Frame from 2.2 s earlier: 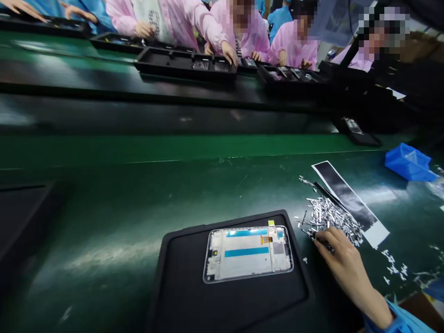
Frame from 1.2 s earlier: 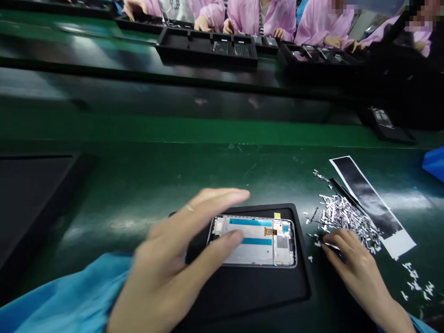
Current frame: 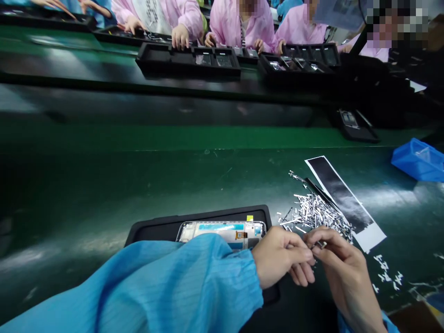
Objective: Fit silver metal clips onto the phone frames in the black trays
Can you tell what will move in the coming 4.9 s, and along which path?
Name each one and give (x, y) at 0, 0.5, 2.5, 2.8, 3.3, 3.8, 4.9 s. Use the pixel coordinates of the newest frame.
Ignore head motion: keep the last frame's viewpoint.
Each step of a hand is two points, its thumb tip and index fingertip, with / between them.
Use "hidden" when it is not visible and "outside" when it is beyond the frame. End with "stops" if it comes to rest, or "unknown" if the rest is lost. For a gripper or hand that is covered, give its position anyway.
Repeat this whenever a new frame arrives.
silver phone frame with blue strips: (222, 237) (222, 237) (222, 237) (223, 249) stops
small silver metal clip: (316, 246) (306, 250) (219, 227) hidden hidden hidden hidden
left hand: (315, 254)/(316, 266) (303, 255)/(303, 268) (216, 227)/(217, 236) (227, 232)/(227, 240) (241, 221)/(240, 229) (231, 218)/(231, 226) (246, 219)/(243, 227)
right hand: (317, 248)/(314, 244) (318, 254)/(311, 259) unknown

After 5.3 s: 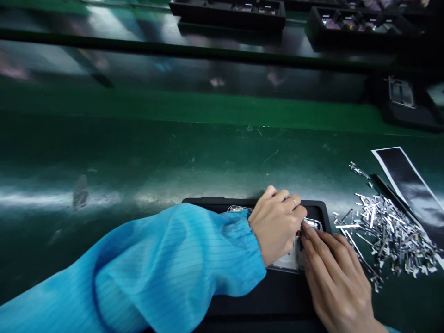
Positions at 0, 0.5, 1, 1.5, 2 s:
right hand: (315, 262)/(301, 238) (318, 267)/(301, 239) (322, 268)/(303, 240) (325, 262)/(307, 242) (320, 262)/(301, 236)

